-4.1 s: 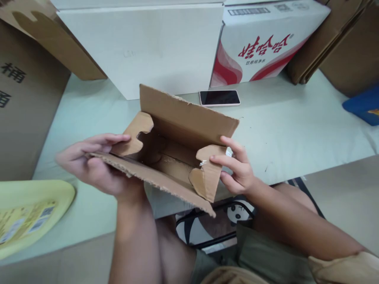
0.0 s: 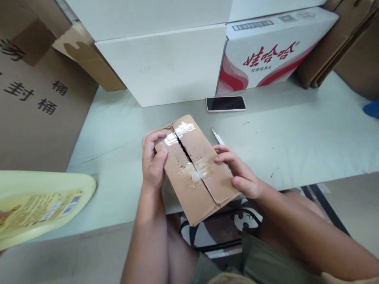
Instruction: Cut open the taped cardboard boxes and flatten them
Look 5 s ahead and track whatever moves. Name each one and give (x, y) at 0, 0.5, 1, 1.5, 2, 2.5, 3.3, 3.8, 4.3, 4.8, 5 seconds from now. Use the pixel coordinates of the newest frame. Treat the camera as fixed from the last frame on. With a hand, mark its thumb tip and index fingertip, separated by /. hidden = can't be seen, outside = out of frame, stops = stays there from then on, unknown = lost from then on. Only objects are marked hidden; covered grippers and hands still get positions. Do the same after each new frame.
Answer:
small taped cardboard box: (195, 169) (195, 168) (195, 168) (200, 165) (199, 154) stops
white utility knife: (217, 137) (217, 137) (223, 145) (225, 131) (236, 133) (278, 172) (242, 205) (253, 202) (264, 198) (278, 194) (284, 194)
left hand: (166, 147)/(164, 136) (165, 148)/(163, 138) (163, 145)/(161, 135) (200, 203)/(201, 177) (220, 202)/(211, 173) (223, 195)/(210, 164) (222, 195)/(211, 166) (224, 195)/(211, 165) (223, 193)/(210, 165) stops
right hand: (230, 183)/(213, 163) (231, 180)/(213, 161) (229, 153)/(224, 139) (230, 146)/(221, 142) (224, 144)/(231, 132) (252, 170)/(246, 160) (221, 181)/(231, 199) (230, 181)/(233, 191) (234, 178)/(238, 184) (239, 177)/(246, 186) (242, 178)/(249, 188)

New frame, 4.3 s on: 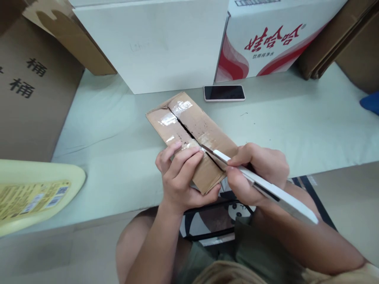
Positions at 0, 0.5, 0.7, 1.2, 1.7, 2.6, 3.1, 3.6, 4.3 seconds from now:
small taped cardboard box: (194, 140) (194, 140) (194, 139) (195, 139) (194, 137) (193, 136) (193, 136) (189, 136) (152, 126)
white utility knife: (263, 185) (279, 181) (285, 181) (286, 186) (280, 180) (256, 175) (250, 172) (274, 160) (222, 140)
left hand: (219, 183)/(206, 154) (220, 183)/(205, 154) (220, 183)/(204, 152) (217, 184)/(201, 152) (216, 182)/(205, 155) (217, 181)/(205, 156) (216, 181)/(205, 155) (201, 181)/(174, 152) (124, 147)/(120, 150)
right hand: (231, 166)/(235, 173) (236, 166)/(244, 174) (239, 167)/(247, 176) (246, 167)/(254, 176) (241, 164)/(248, 173) (223, 159)/(231, 167) (222, 158)/(226, 165) (269, 156)/(254, 149) (226, 144)/(216, 135)

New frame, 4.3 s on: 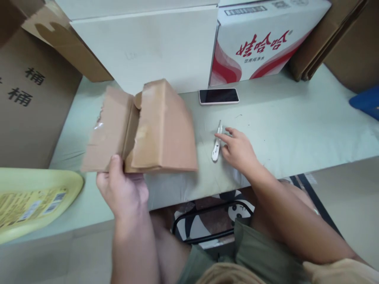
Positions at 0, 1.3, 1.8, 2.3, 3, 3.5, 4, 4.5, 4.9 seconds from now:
small taped cardboard box: (148, 130) (179, 130) (173, 163) (161, 150) (360, 5) outside (340, 26) stops
left hand: (120, 152)/(116, 155) (141, 161)/(131, 144) unknown
right hand: (222, 146)/(213, 138) (232, 135)/(218, 133) (230, 141)/(219, 136) (222, 133)/(222, 129) (354, 99)/(364, 105) outside/(375, 54) (331, 62)/(331, 64) (255, 63)/(245, 59) (41, 137)/(25, 137)

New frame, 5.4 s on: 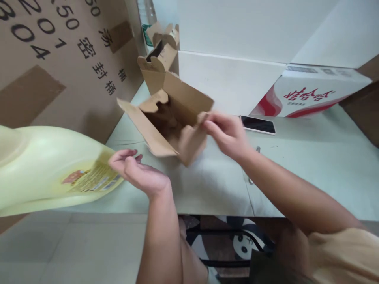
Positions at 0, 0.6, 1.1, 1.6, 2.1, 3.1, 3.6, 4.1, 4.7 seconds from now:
narrow taped cardboard box: (169, 118) (212, 159) (215, 162) (211, 164) stops
left hand: (129, 158)/(130, 154) (195, 137)/(200, 138) (202, 139)/(207, 134) (198, 141)/(196, 128) (201, 142)/(198, 129) (197, 146)/(197, 136) (197, 149)/(202, 141) (198, 150)/(196, 147) (200, 148)/(198, 141)
right hand: (201, 122)/(204, 133) (260, 166)/(273, 141) (276, 174)/(258, 162) (269, 185)/(267, 154) (280, 176)/(262, 163) (273, 173)/(265, 161) (276, 169)/(261, 161) (266, 180)/(264, 164) (272, 175)/(261, 163)

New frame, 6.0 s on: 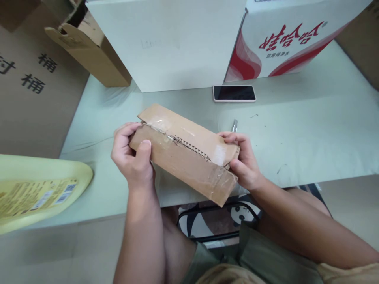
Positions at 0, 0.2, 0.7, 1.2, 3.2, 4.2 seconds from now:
narrow taped cardboard box: (185, 153) (185, 152) (187, 153) (188, 152) (204, 125) (199, 152)
left hand: (144, 140)/(139, 127) (145, 139)/(138, 125) (146, 137)/(156, 129) (145, 142)/(155, 126) (170, 144)/(180, 160) (179, 145)/(173, 131)
right hand: (229, 163)/(224, 144) (226, 163)/(224, 144) (231, 164)/(222, 142) (222, 164)/(219, 146) (241, 162)/(220, 138) (228, 165)/(212, 160)

